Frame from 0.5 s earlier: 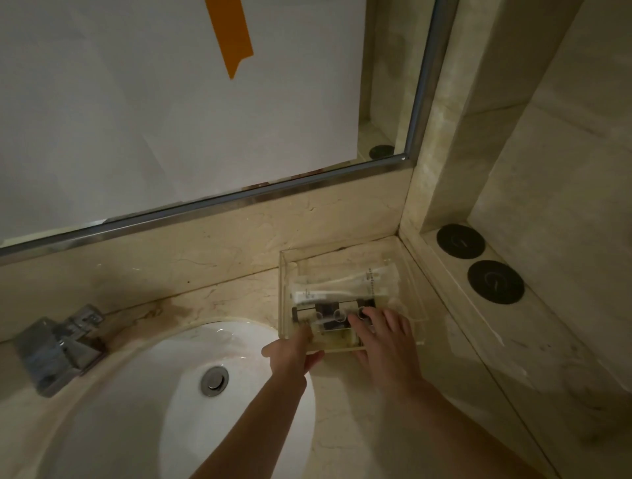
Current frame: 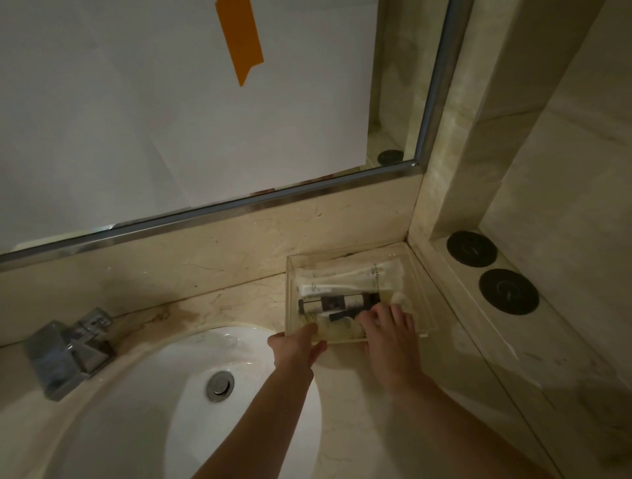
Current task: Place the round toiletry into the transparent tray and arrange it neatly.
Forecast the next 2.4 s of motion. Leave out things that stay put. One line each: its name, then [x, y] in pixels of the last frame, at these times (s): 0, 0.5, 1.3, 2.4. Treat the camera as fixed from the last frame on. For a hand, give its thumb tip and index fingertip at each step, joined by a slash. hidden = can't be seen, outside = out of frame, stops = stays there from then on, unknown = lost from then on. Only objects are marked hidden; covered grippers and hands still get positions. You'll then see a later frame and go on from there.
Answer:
transparent toiletry tray: [355, 299] [363, 293] [375, 281] [375, 280]
left hand: [320, 329]/[297, 329] [326, 321]/[305, 325] [346, 311]/[324, 323] [343, 306]/[320, 320]
right hand: [367, 345]/[364, 328] [376, 338]/[375, 319] [394, 326]/[392, 306] [384, 322]/[385, 291]

